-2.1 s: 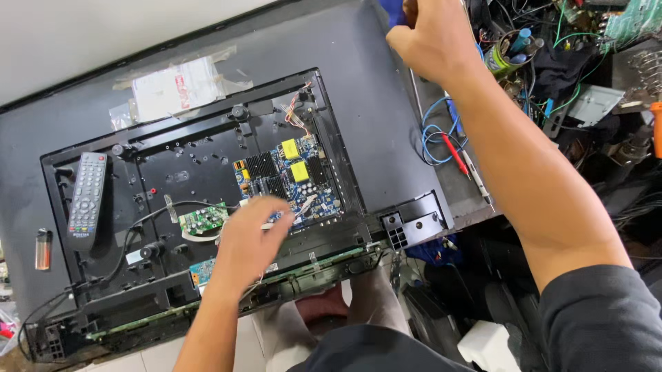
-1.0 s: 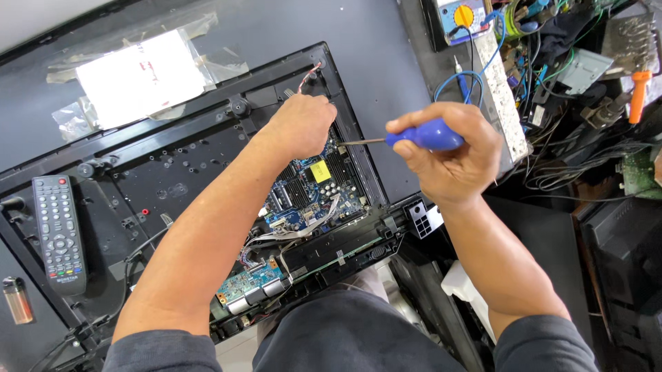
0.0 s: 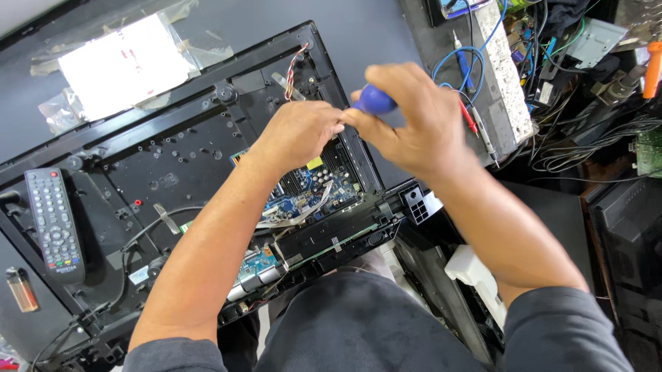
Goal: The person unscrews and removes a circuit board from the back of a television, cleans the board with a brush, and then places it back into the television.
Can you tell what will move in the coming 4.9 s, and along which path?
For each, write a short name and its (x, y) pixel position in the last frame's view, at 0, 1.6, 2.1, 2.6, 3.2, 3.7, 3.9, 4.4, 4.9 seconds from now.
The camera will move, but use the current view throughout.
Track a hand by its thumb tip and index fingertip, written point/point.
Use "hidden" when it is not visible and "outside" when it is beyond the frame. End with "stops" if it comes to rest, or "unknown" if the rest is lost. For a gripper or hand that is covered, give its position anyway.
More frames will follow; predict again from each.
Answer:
blue-handled screwdriver: (370, 101) hidden (353, 144) (356, 140) (338, 132) (269, 166) (243, 178) (197, 169) (225, 193)
left hand: (340, 131)/(333, 133) (339, 136)/(343, 133) (348, 138)/(339, 146) (347, 142)/(347, 135) (293, 147)/(295, 127) (208, 166)/(207, 166) (216, 176)/(214, 171) (210, 170)/(212, 165) (243, 180)/(244, 172)

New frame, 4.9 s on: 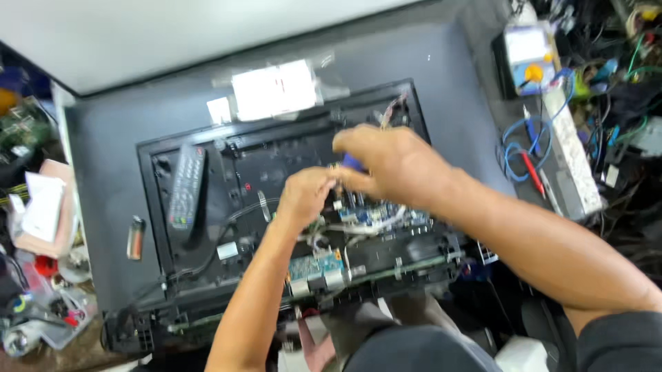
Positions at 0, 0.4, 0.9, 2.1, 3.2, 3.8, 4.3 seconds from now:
blue-handled screwdriver: (352, 162) (338, 179) (337, 180) hidden hidden hidden (347, 175)
left hand: (334, 183)/(335, 178) (330, 186)/(338, 184) (326, 189)/(333, 191) (342, 175)/(329, 191) (346, 176)/(339, 189) (338, 178)/(340, 181) (330, 183)/(332, 183)
right hand: (339, 173)/(335, 150) (322, 196)/(332, 173) (320, 206)/(333, 174) (320, 168)/(348, 145) (324, 184)/(350, 165) (318, 202)/(325, 155) (338, 191)/(346, 167)

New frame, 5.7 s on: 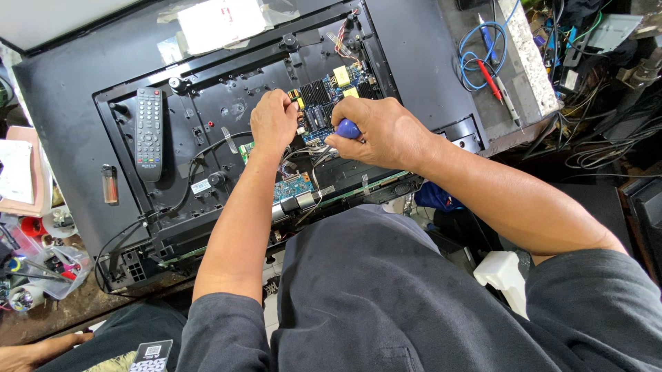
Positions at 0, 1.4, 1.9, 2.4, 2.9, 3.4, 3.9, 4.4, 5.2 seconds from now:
blue-handled screwdriver: (345, 129) (311, 148) (310, 141) hidden hidden hidden (309, 159) (322, 122) (457, 96)
left hand: (297, 111)/(288, 115) (299, 150)/(300, 150) (311, 165)/(308, 167) (302, 174)/(300, 177) (312, 164)/(301, 172) (318, 162)/(308, 172) (317, 165)/(306, 174) (306, 169)/(304, 152) (310, 167)/(309, 168)
right hand: (334, 140)/(336, 126) (306, 161)/(309, 142) (305, 151)/(295, 130) (304, 171)/(302, 166) (310, 179)/(296, 162) (302, 171)/(307, 151) (298, 179)/(307, 154) (335, 132)/(313, 119) (450, 101)/(462, 83)

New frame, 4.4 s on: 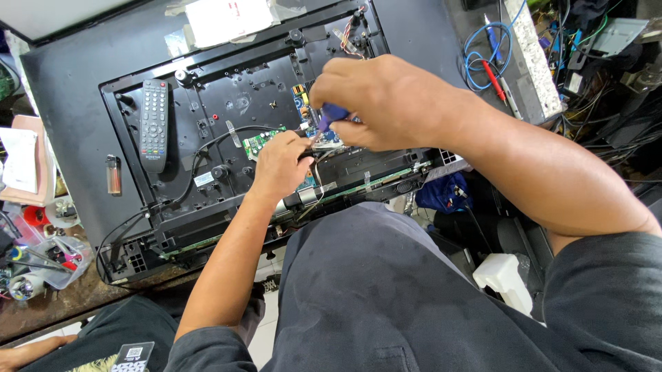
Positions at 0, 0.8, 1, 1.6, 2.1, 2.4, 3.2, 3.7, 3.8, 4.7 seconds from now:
blue-handled screwdriver: (330, 116) (461, 96) (459, 96) (437, 108) (427, 113) (439, 100) (432, 113) (433, 103) (426, 107) (428, 123)
left hand: (310, 165)/(309, 148) (315, 163)/(314, 164) (317, 163)/(312, 165) (293, 148)/(294, 157) (311, 158)/(312, 167) (312, 162)/(309, 166) (320, 113)/(319, 103) (407, 135)/(418, 130) (409, 136)/(414, 130) (406, 140)/(400, 138)
right hand: (342, 126)/(322, 112) (456, 99)/(469, 82) (453, 101)/(466, 83) (415, 122)/(452, 107) (426, 122)/(436, 113) (427, 111)/(456, 93) (437, 126)/(436, 115) (410, 127)/(434, 89) (416, 123)/(434, 109) (423, 137)/(439, 115)

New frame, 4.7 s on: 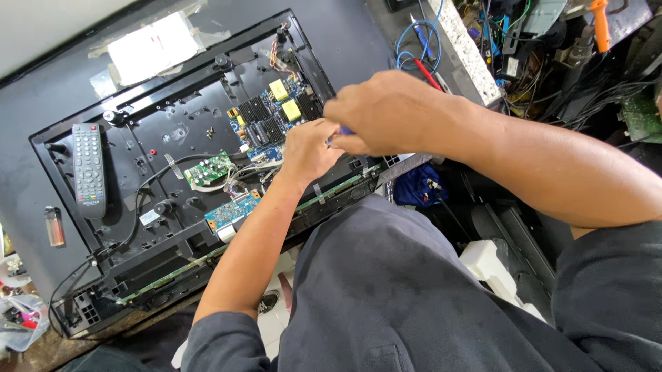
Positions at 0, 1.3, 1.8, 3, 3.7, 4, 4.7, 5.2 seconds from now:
blue-handled screwdriver: (344, 131) (415, 63) (415, 63) outside outside outside outside outside
left hand: (342, 148)/(335, 147) (237, 127)/(227, 116) (246, 130)/(232, 114) (288, 64)/(291, 61) (289, 41)/(283, 53) (287, 42)/(288, 50) (290, 36)/(294, 39) (287, 21)/(288, 29)
right hand: (340, 146)/(352, 122) (302, 64)/(319, 65) (297, 64)/(313, 67) outside outside outside outside outside

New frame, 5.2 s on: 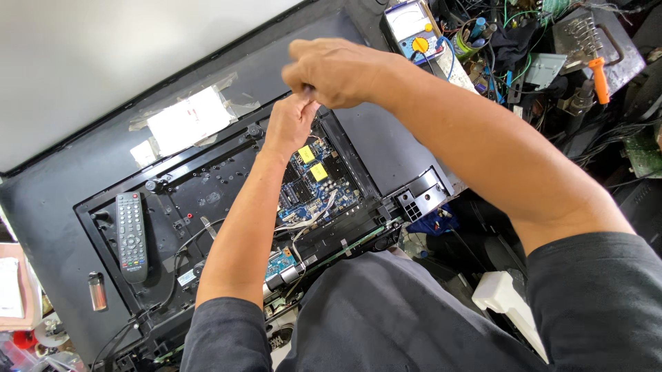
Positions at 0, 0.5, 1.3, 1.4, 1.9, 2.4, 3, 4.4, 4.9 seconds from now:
blue-handled screwdriver: (308, 91) (311, 95) (311, 93) (307, 87) (308, 88) (309, 90) (315, 89) (435, 137) (435, 137)
left hand: (316, 105)/(317, 111) (315, 108)/(306, 118) (316, 110)/(311, 123) (314, 111)/(312, 125) (322, 108)/(317, 111) (313, 110)/(318, 113) (314, 119)/(313, 127) (293, 157)/(293, 144) (314, 145)/(317, 135)
right hand: (323, 89)/(312, 93) (325, 99)/(311, 99) (322, 101)/(307, 99) (297, 106)/(297, 80) (290, 100)/(312, 84) (310, 96)/(299, 96) (310, 93)/(324, 84) (332, 163)/(342, 159) (336, 158)/(346, 154)

